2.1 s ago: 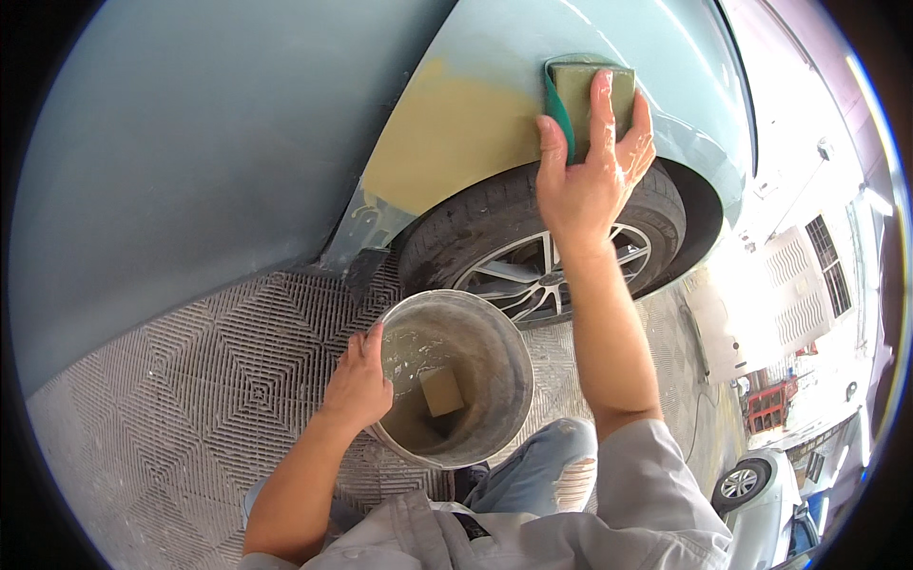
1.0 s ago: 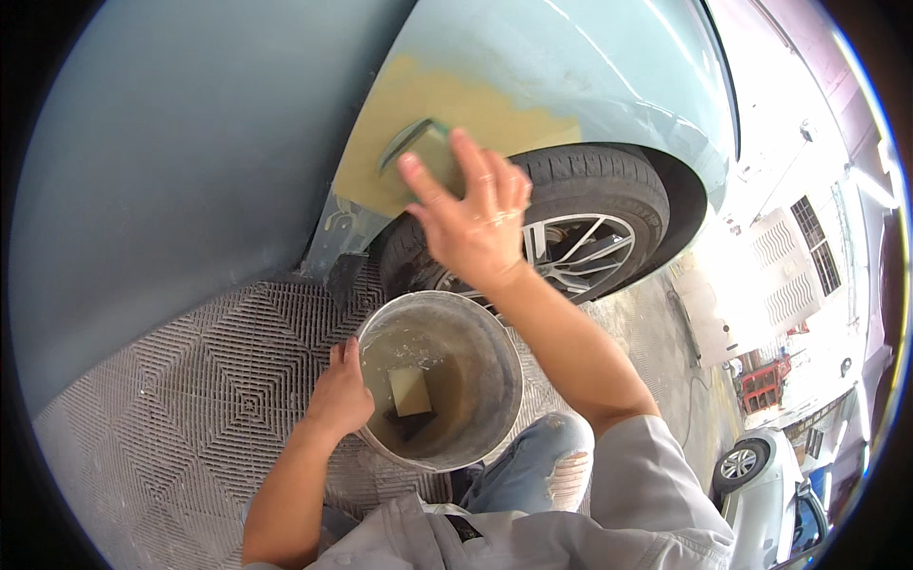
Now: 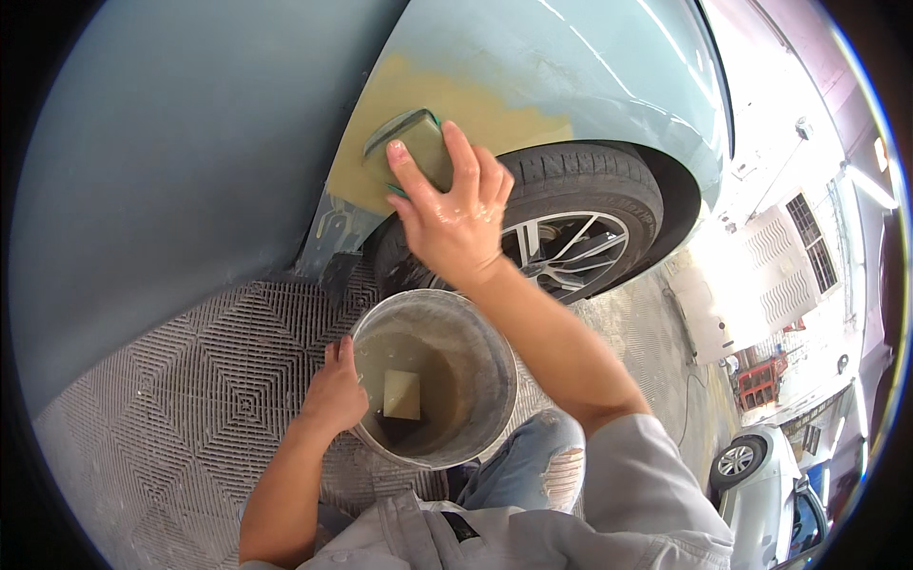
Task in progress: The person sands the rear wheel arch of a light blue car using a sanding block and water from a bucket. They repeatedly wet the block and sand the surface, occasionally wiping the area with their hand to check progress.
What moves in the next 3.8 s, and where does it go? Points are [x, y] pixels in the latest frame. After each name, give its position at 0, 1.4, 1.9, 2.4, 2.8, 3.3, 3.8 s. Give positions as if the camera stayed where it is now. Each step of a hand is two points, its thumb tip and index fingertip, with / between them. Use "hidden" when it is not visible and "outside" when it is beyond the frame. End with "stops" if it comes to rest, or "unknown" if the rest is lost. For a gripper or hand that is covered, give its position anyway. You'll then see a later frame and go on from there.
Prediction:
green sanding block with sandpaper: [415, 154] [404, 135] [452, 69] [376, 150] [422, 122] [373, 206] [410, 133]
right hand: [402, 188]/[391, 140] [383, 165]/[379, 105] [415, 113]/[427, 50] [381, 188]/[345, 157] [396, 171]/[388, 119] [382, 217]/[334, 197] [397, 186]/[385, 139]

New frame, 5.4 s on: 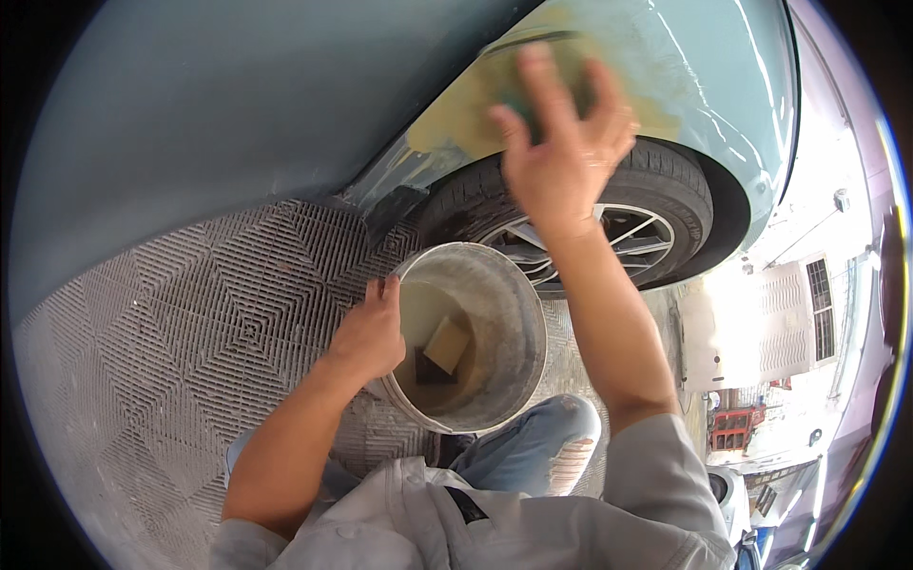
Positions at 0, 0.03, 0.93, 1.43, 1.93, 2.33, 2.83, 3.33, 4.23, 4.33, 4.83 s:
green sanding block with sandpaper: [539, 85] [554, 91] [463, 152] [472, 135] [465, 140] [461, 162] [425, 342] [454, 313] [427, 347] stops
left hand: [385, 330]/[384, 277] [384, 329]/[385, 278] [385, 330]/[382, 276] [387, 332]/[382, 275] [387, 330]/[381, 274] [386, 329]/[382, 274] [383, 326]/[381, 271] [397, 303]/[385, 260] [415, 371]/[433, 316] stops
right hand: [467, 158]/[443, 121] [469, 156]/[453, 117] [455, 178]/[439, 146] [459, 163]/[436, 126] [457, 164]/[428, 129] [442, 197]/[431, 159] [410, 346]/[411, 318] [455, 285]/[434, 291] [391, 342]/[390, 348] [392, 339]/[392, 345] [627, 146]/[606, 150]

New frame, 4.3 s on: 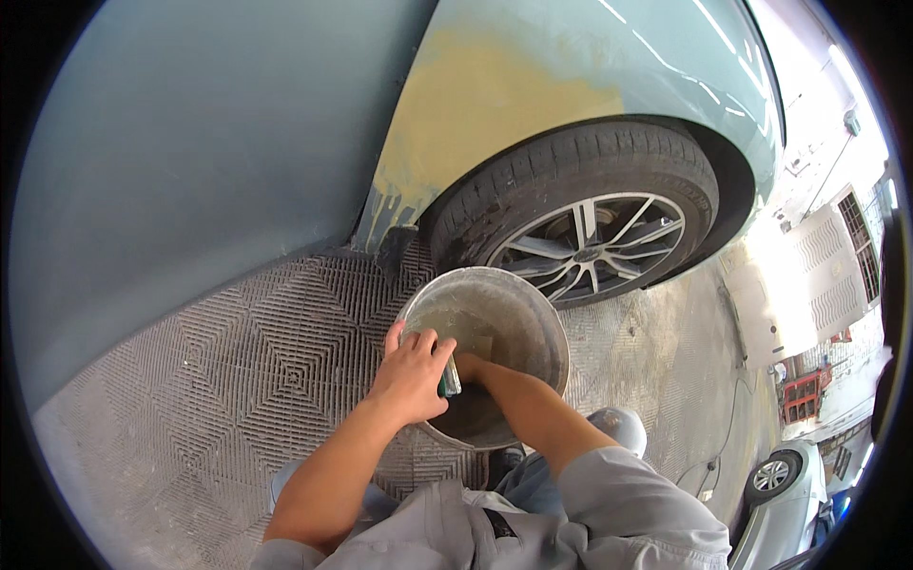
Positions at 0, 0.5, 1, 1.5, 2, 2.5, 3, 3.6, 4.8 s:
green sanding block with sandpaper: [448, 373] [451, 377] [452, 378] [455, 370] [467, 319] [467, 333] [467, 337] [464, 341] hidden
left hand: [437, 396]/[448, 342] [436, 392]/[449, 341] [439, 397]/[450, 346] [444, 391]/[459, 341] [482, 383]/[518, 355] [466, 332]/[422, 276] [468, 342]/[424, 279] [459, 338]/[428, 285] [435, 341]/[429, 317]
right hand: [432, 370]/[433, 376] [572, 135]/[553, 146] [418, 152]/[437, 66] [451, 317]/[453, 297] [484, 303]/[463, 300] [483, 322]/[462, 290] [488, 313]/[457, 290] [468, 316]/[452, 295] [440, 364]/[452, 344]

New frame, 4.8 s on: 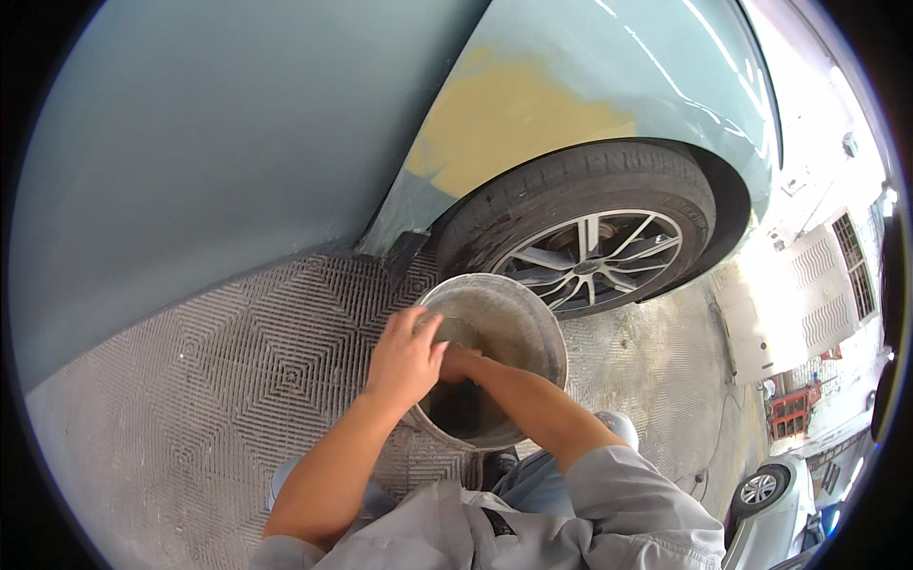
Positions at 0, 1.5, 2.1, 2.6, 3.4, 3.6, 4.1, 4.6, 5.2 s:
green sanding block with sandpaper: hidden [446, 169] [438, 159] [445, 184] [453, 141] [452, 140] [548, 141] [528, 125] [483, 144]
left hand: [440, 344]/[435, 320] [413, 354]/[402, 318] [419, 356]/[402, 318] [416, 355]/[402, 320] [415, 353]/[399, 319] [414, 352]/[400, 319] [413, 353]/[401, 321] [406, 353]/[398, 322] [406, 358]/[395, 327]
right hand: [437, 369]/[449, 350] [439, 201]/[412, 171] [449, 192]/[410, 163] [446, 204]/[402, 186] [446, 187]/[419, 149] [449, 189]/[427, 147] [507, 177]/[534, 126] [478, 171]/[493, 121] [470, 177]/[461, 135]

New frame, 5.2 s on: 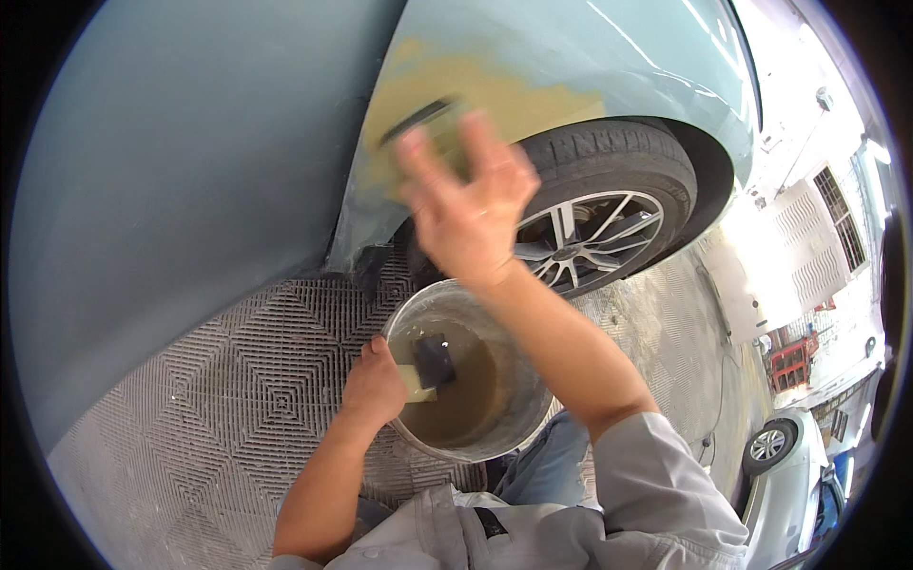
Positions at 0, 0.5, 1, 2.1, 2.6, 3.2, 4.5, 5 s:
green sanding block with sandpaper: [434, 145] [409, 178] [440, 84] [501, 22] [496, 37] [409, 166] [593, 92] [530, 84]
right hand: [424, 183]/[406, 140] [421, 191]/[367, 165] [422, 144]/[392, 90] [461, 61]/outside [456, 92]/[486, 24] [406, 196]/[368, 164] [546, 107]/[593, 64] [487, 117]/[522, 58]

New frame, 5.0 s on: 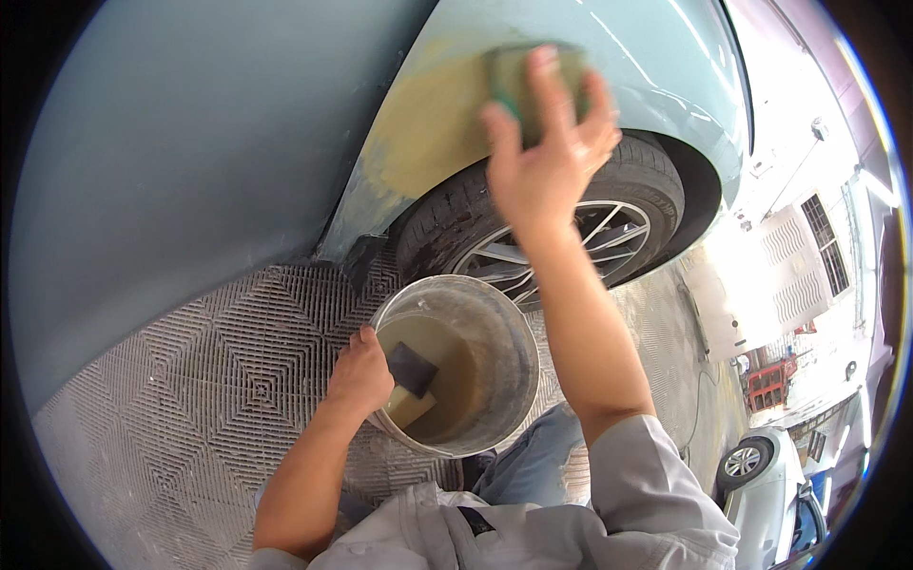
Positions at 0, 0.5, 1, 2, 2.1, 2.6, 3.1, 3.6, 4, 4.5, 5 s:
green sanding block with sandpaper: [538, 91] [510, 66] [484, 80] [428, 353] [432, 348] [433, 374] [418, 392] [419, 395] [419, 394] [424, 376] [467, 348]
left hand: [373, 364]/[362, 332] [373, 365]/[363, 331] [373, 366]/[361, 330] [376, 347]/[356, 314] [384, 343]/[360, 309] [428, 364]/[394, 315] [422, 411]/[418, 357] [425, 413]/[417, 367] [427, 416]/[419, 374] [432, 392]/[413, 337] [430, 267]/[418, 183]
right hand: [493, 118]/[533, 66] [466, 105]/[494, 46] [448, 110]/[473, 51] [417, 345]/[410, 337] [423, 333]/[409, 328] [449, 381]/[401, 342] [419, 346]/[424, 350] [554, 29]/outside [391, 122]/[435, 39] [421, 328]/[410, 288] [469, 359]/[453, 317]

